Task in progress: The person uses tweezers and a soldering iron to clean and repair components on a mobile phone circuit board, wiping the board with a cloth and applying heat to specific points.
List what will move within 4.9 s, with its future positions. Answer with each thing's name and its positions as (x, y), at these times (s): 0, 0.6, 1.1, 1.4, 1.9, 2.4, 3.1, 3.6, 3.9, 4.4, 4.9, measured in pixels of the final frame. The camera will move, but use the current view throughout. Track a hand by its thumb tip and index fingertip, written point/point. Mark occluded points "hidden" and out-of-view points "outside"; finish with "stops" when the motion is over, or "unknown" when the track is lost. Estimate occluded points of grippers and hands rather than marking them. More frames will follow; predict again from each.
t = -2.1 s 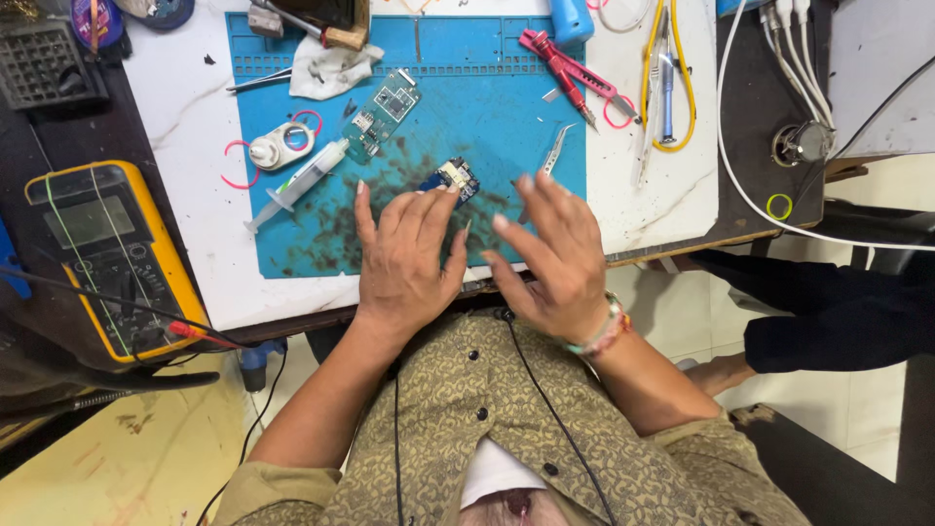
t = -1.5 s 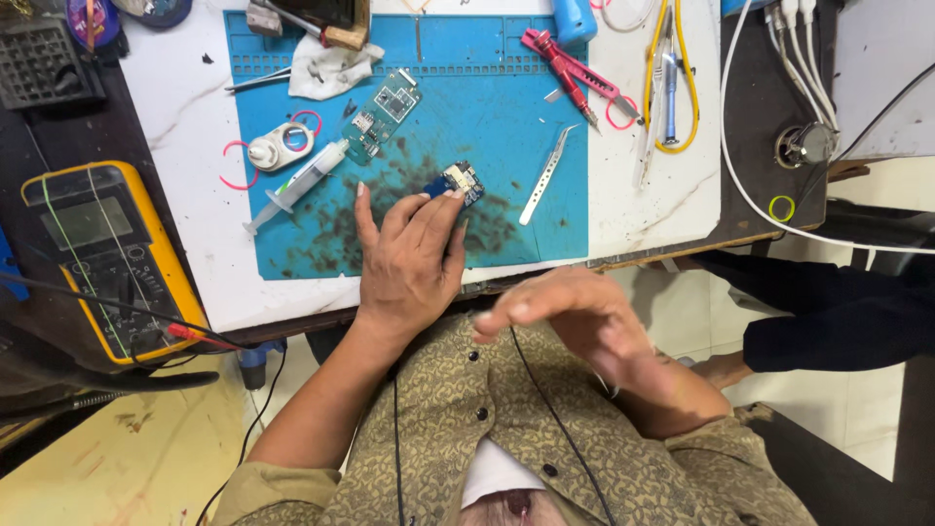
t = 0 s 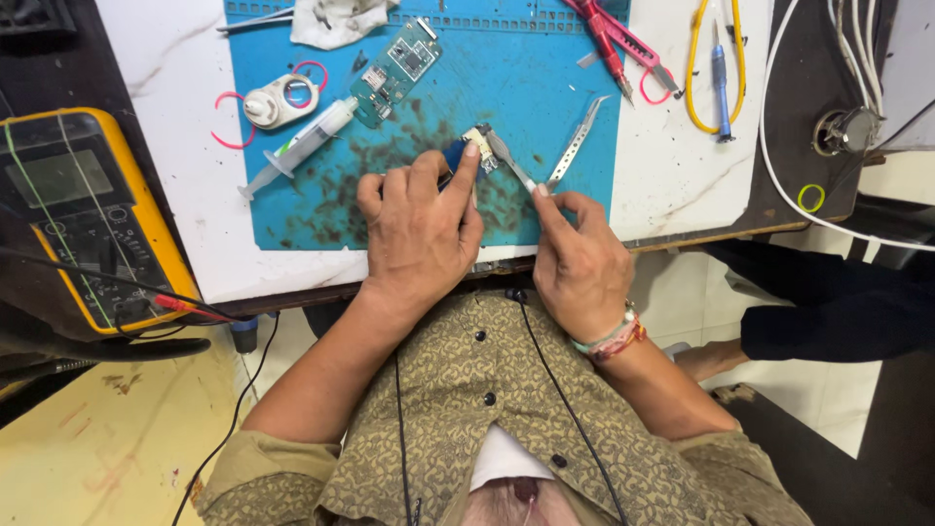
curved metal tweezers: (576, 142) (576, 142) (576, 142) (576, 142) (576, 142) (576, 142) (576, 142) (576, 142) (576, 142) (657, 112) (594, 143)
metal scalpel: (526, 180) (531, 183) (579, 176) (542, 149) (580, 120) (524, 182) (526, 167) (525, 157) (634, 77) (668, 83) (668, 83)
right hand: (552, 233)/(538, 190) (549, 235)/(539, 190) (614, 191)/(600, 170) (602, 152)/(559, 136) (628, 134)/(600, 114) (538, 227)/(535, 195) (533, 224)/(532, 189) (537, 211)/(533, 180) (623, 142)/(615, 110) (622, 124)/(628, 105) (546, 153)/(560, 139)

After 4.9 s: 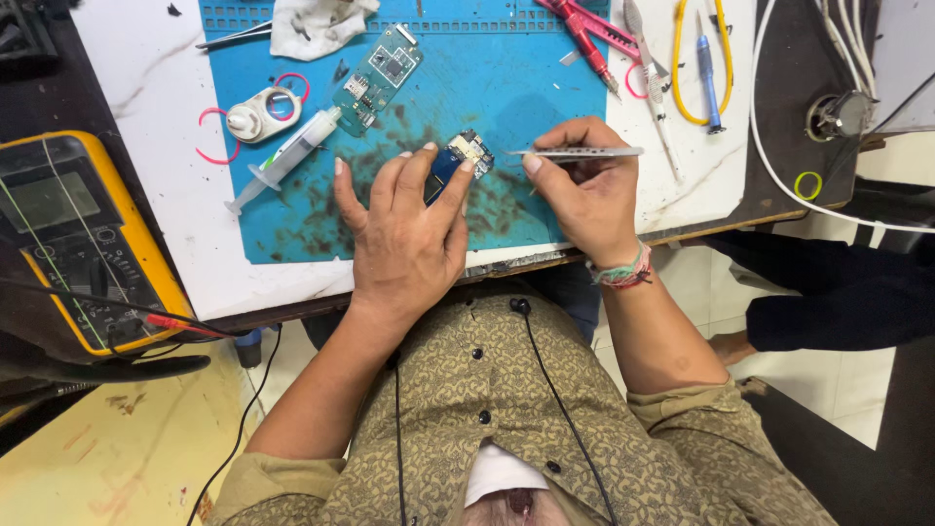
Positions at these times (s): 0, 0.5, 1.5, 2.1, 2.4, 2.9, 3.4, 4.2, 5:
curved metal tweezers: (579, 152) (559, 141) (557, 144) (557, 148) (555, 147) (551, 151) (569, 151) (537, 199) (589, 165)
stained white cloth: (317, 25) (317, 25) (317, 25) (317, 25) (317, 25) (317, 25) (317, 25) (317, 25) (347, 20)
left hand: (461, 214)/(467, 167) (463, 214)/(467, 167) (461, 211)/(464, 166) (459, 208)/(462, 165) (461, 209)/(465, 166) (459, 208)/(463, 165) (461, 209)/(467, 166) (466, 217)/(458, 213) (304, 65)/(317, 45)
right hand: (535, 157)/(548, 143) (516, 150)/(529, 142) (509, 143)/(523, 138) (510, 153)/(523, 146) (511, 152)/(523, 147) (510, 152)/(521, 145) (516, 142)/(528, 135) (497, 211)/(504, 193) (543, 147)/(553, 122)

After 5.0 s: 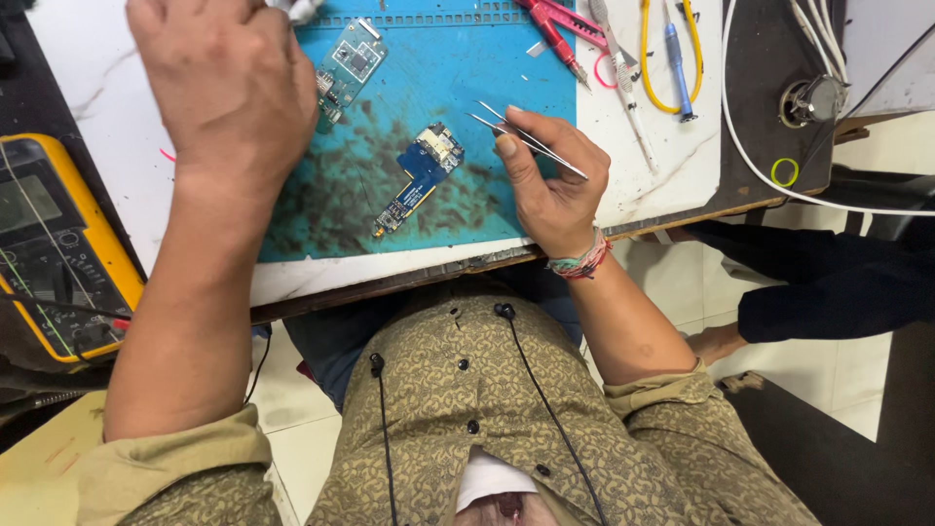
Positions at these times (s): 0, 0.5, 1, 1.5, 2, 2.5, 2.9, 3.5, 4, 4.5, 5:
curved metal tweezers: (532, 142) (537, 180) (516, 208) (541, 235) (543, 251) (527, 230) (542, 170) (493, 201) (494, 204) (532, 154) (530, 149)
stained white cloth: (297, 10) (396, 189) (408, 212) (466, 253) (458, 247) (479, 225) (495, 180) (467, 173) (468, 170) (489, 168) (492, 167)
blue phone circuit board: (422, 169) (422, 169) (422, 169) (422, 169) (422, 169) (422, 169) (422, 169) (412, 146) stops
left hand: (264, 59)/(276, 40) (354, 202)/(380, 184) (369, 220)/(389, 201) (456, 261)/(463, 247) (466, 249)/(483, 232) (491, 253)/(478, 240) (469, 227)/(462, 203) (437, 183)/(432, 143) stops
right hand: (505, 136)/(514, 111) (520, 184)/(514, 159) (505, 212)/(496, 194) (509, 243)/(515, 230) (509, 248)/(520, 235) (505, 233)/(507, 214) (514, 170)/(515, 154) (478, 193)/(472, 178) (481, 199)/(475, 182) (505, 152)/(508, 141) (505, 145)/(508, 136)

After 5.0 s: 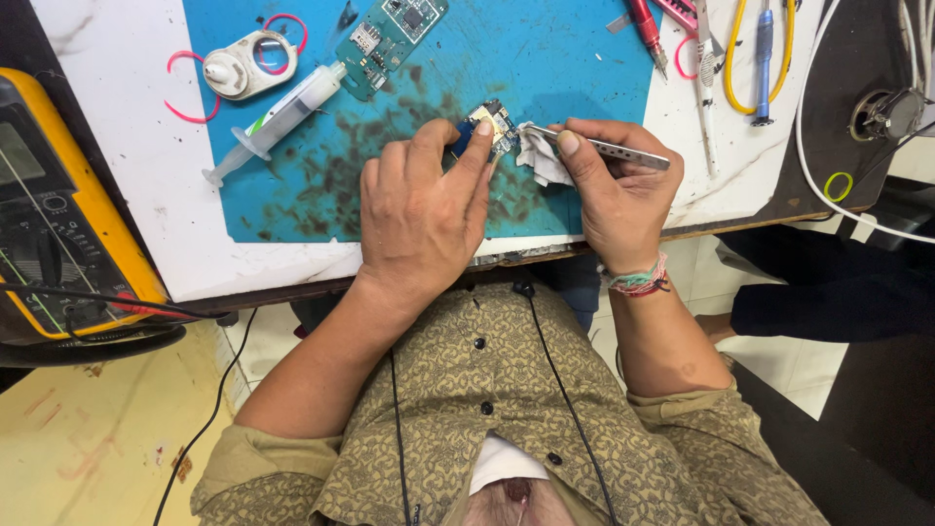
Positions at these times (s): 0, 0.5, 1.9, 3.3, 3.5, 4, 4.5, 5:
curved metal tweezers: (596, 145) (594, 144) (592, 146) (589, 129) (586, 128) (585, 129) (588, 125) (595, 112)
stained white cloth: (542, 155) (538, 156) (535, 154) (531, 134) stops
right hand: (568, 137)/(571, 125) (564, 136)/(568, 125) (563, 135)/(564, 126) (562, 123)/(564, 108) (559, 123)/(562, 106) (556, 124)/(559, 107) (561, 113)/(562, 101) (560, 90)/(562, 89)

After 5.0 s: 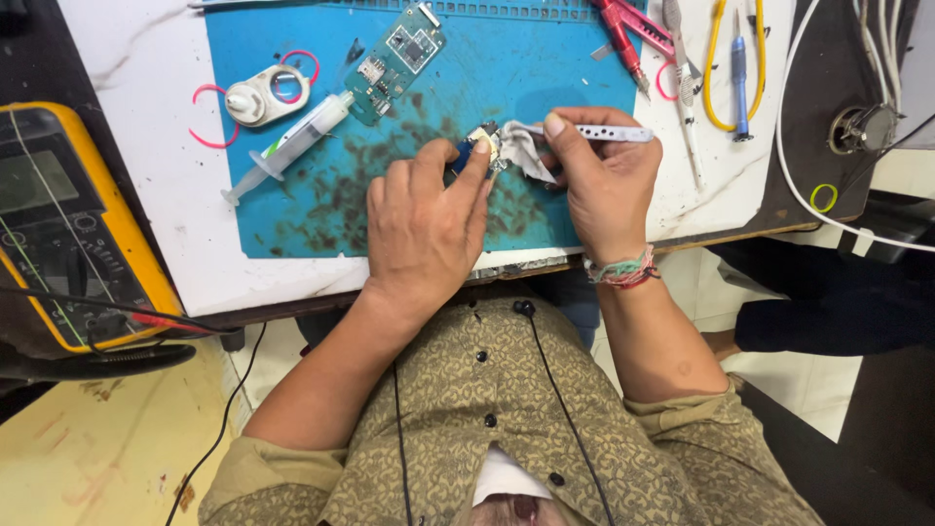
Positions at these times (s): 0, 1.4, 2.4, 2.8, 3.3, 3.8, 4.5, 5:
curved metal tweezers: (584, 131) (579, 124) (596, 233) (566, 226) (543, 212) (543, 215) (557, 211) (554, 207)
stained white cloth: (524, 150) (522, 146) (503, 229) (528, 202) (522, 175) (522, 177) (526, 188) (525, 188)
left hand: (485, 183)/(486, 142) (483, 186)/(484, 143) (490, 190)/(483, 142) (508, 210)/(484, 140) stops
right hand: (551, 113)/(553, 112) (543, 106)/(544, 102) (564, 216)/(571, 213) (542, 207)/(546, 196) (533, 212)/(521, 185) (530, 211)/(521, 185) (536, 197)/(536, 182) (531, 195)/(533, 178)

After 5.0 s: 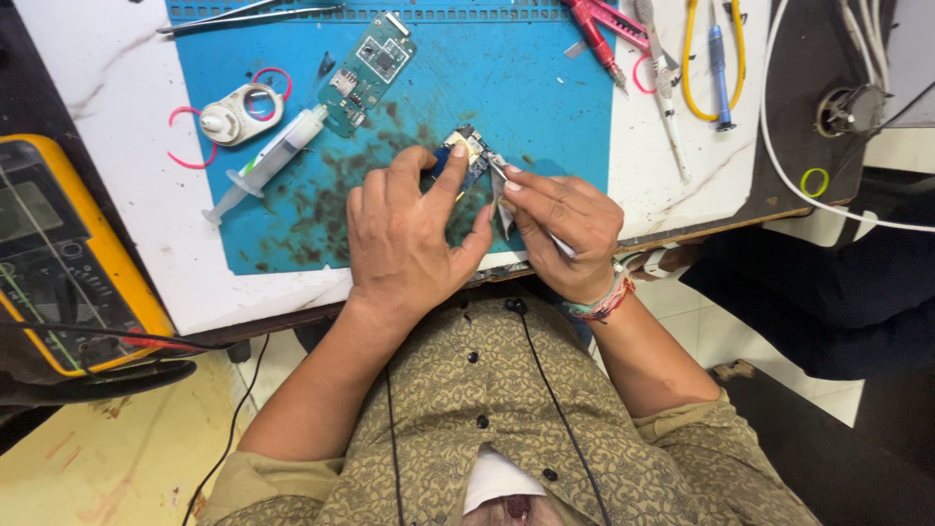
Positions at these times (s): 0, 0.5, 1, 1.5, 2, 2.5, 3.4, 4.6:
curved metal tweezers: (533, 210) (533, 209) (570, 210) (582, 222) (570, 250) (560, 242) (558, 309) (526, 275)
stained white cloth: (503, 193) (502, 191) (511, 201) (481, 239) (452, 232) (461, 237) (467, 282) (482, 254)
left hand: (484, 214)/(461, 148) (484, 212)/(461, 147) (490, 219)/(460, 148) (471, 231)/(480, 214) (422, 214)/(430, 178) (442, 245)/(420, 189) (479, 283)/(498, 264) (486, 256)/(510, 237)
right hand: (511, 200)/(510, 183) (513, 199)/(513, 181) (540, 197)/(546, 183) (555, 221)/(553, 207) (541, 253)/(547, 229) (543, 245)/(544, 230) (533, 306)/(534, 297) (487, 274)/(484, 272)

